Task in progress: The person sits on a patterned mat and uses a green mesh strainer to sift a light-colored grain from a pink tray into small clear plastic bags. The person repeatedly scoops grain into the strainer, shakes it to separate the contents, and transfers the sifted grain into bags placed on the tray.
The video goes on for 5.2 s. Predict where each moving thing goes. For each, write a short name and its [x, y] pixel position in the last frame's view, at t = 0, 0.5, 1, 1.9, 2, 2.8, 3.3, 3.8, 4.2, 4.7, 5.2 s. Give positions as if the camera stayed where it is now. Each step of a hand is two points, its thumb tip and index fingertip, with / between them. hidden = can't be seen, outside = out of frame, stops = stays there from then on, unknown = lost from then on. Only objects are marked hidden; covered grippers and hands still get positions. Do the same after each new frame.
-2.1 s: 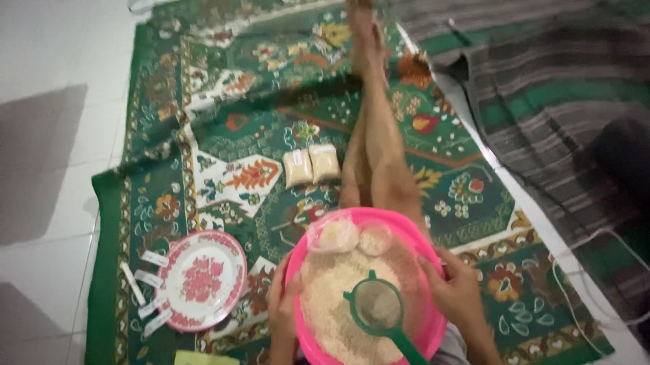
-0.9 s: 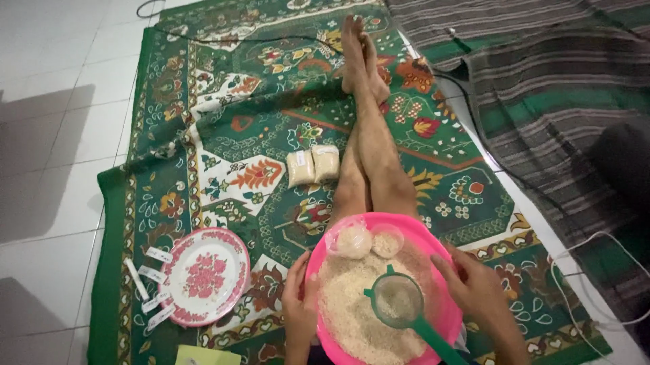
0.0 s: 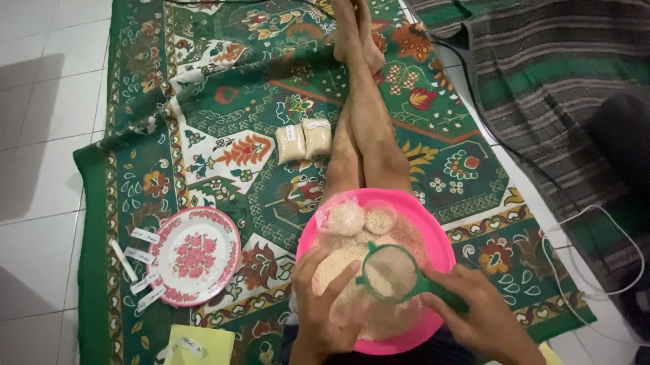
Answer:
green mesh strainer: [393, 274] [384, 278] [384, 279] [379, 287] [380, 286] [380, 286] [379, 285] [379, 286] [377, 287] [381, 287] [382, 276]
left hand: [366, 303]/[356, 265] [386, 328]/[361, 280] [385, 330]/[359, 277] [392, 322]/[376, 296] [391, 323]/[369, 302] [390, 320]/[369, 296] [391, 317]/[369, 296] [391, 319]/[372, 296] [390, 319]/[372, 304] [362, 319]/[361, 298] [339, 290]/[337, 288]
right hand: [424, 300]/[420, 266] [415, 302]/[410, 277] [412, 305]/[408, 281] [408, 309]/[404, 286] [407, 309]/[404, 286] [408, 308]/[405, 285] [408, 306]/[405, 285] [407, 306]/[404, 286] [406, 307]/[403, 287] [408, 308]/[406, 287] [410, 303]/[408, 279]

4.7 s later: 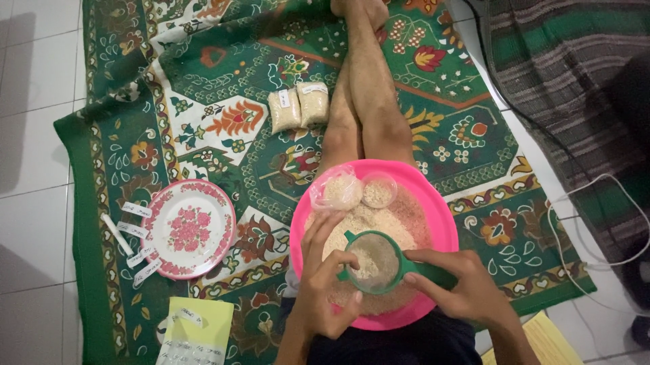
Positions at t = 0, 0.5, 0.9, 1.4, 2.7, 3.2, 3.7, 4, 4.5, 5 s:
green mesh strainer: [378, 262] [379, 250] [413, 189] [389, 181] [362, 243] [361, 231] [357, 235] [362, 229] stops
left hand: [358, 293]/[357, 271] [334, 262]/[331, 260] [337, 259]/[338, 251] [341, 262]/[344, 260] [358, 278]/[362, 267] [364, 270]/[363, 255] [364, 272]/[359, 247] [368, 275]/[368, 250] [362, 270]/[355, 238] [365, 284]/[370, 251]
right hand: [406, 278]/[405, 257] [409, 274]/[407, 249] [435, 225]/[445, 199] [413, 209]/[415, 190] [396, 262]/[377, 241] [384, 256]/[385, 233] [383, 257]/[384, 238] [386, 260]/[389, 232] [390, 256]/[397, 229] [389, 260]/[396, 234]

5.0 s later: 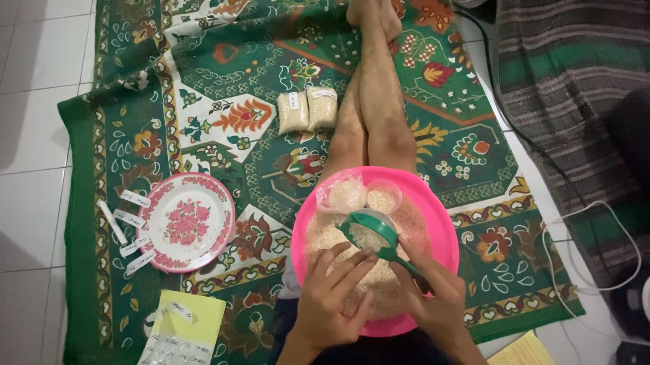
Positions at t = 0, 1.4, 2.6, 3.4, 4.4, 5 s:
green mesh strainer: [372, 234] [367, 239] [362, 247] [361, 279] stops
left hand: [369, 291]/[377, 259] [364, 277]/[363, 254] [361, 297]/[324, 250] [370, 301]/[343, 249] [373, 314]/[341, 254] [373, 314]/[341, 252]
right hand: [393, 269]/[402, 244] [391, 269]/[396, 245] [391, 263]/[388, 244] [369, 300]/[360, 280] [368, 300]/[361, 288] [369, 314]/[362, 278]

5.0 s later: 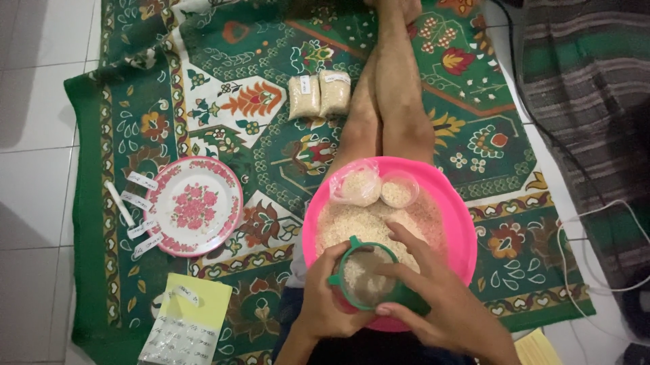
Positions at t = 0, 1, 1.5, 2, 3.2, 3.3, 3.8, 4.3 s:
right hand: [380, 309]/[373, 273] [381, 345]/[371, 281] [374, 347]/[355, 277] [396, 308]/[396, 245] [388, 329]/[383, 275] [385, 328]/[379, 272] [383, 330]/[379, 280] [378, 332]/[368, 268]

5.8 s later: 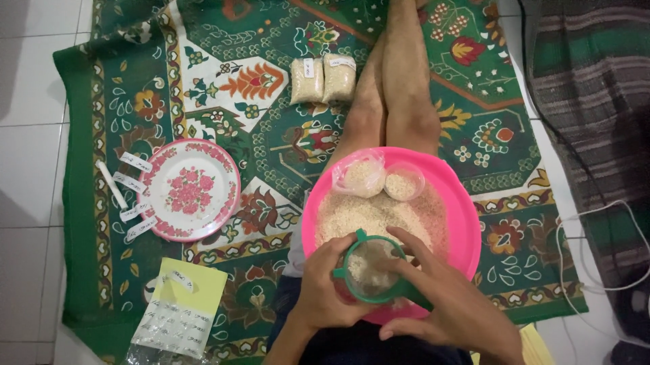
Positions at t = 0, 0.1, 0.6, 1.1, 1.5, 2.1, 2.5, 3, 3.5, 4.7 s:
green mesh strainer: [376, 269] [375, 268] [374, 268] [374, 267] [373, 266] [373, 267] [373, 267] [374, 267] [373, 267] [388, 263]
left hand: [386, 302]/[355, 238] [386, 299]/[357, 235] [386, 296]/[356, 236] [383, 293]/[356, 235] [381, 292]/[351, 239] [387, 294]/[353, 238] [385, 292]/[356, 237] [382, 292]/[355, 236] [385, 295]/[354, 237] [378, 289]/[348, 228]
right hand: [377, 335]/[372, 261] [377, 334]/[378, 274] [380, 342]/[378, 283] [378, 342]/[365, 291] [379, 341]/[366, 289] [382, 339]/[377, 278] [378, 332]/[381, 276] [376, 341]/[374, 267] [389, 337]/[380, 277] [420, 287]/[413, 241]

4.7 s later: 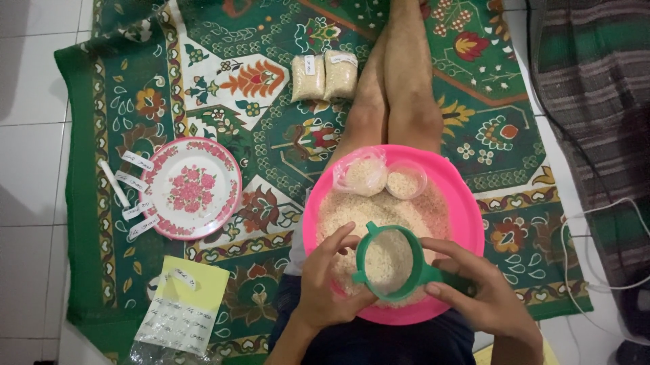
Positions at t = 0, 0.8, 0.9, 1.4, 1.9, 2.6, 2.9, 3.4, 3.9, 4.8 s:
green mesh strainer: [391, 263] [388, 257] [389, 256] [383, 260] [381, 258] [394, 250] [417, 238] [418, 233] [420, 236] [402, 257]
white plate with pink floral pattern: [192, 189] [192, 189] [192, 189] [192, 189] [192, 189] [191, 185] [189, 186] [208, 189] [226, 191] [259, 186]
left hand: [381, 289]/[350, 228] [413, 290]/[393, 263] [413, 289]/[394, 262] [406, 293]/[394, 277] [397, 291]/[386, 296] [202, 197]/[202, 200] [228, 200]/[220, 204] [249, 207]/[251, 208] [274, 218]/[263, 208] [430, 286]/[403, 241]
right hand: [423, 287]/[417, 241] [418, 285]/[413, 241] [419, 284]/[414, 240] [414, 284]/[409, 243] [414, 284]/[408, 244] [425, 284]/[426, 242] [449, 272]/[453, 232] [449, 269]/[454, 230] [451, 267]/[456, 230] [434, 286]/[434, 245]

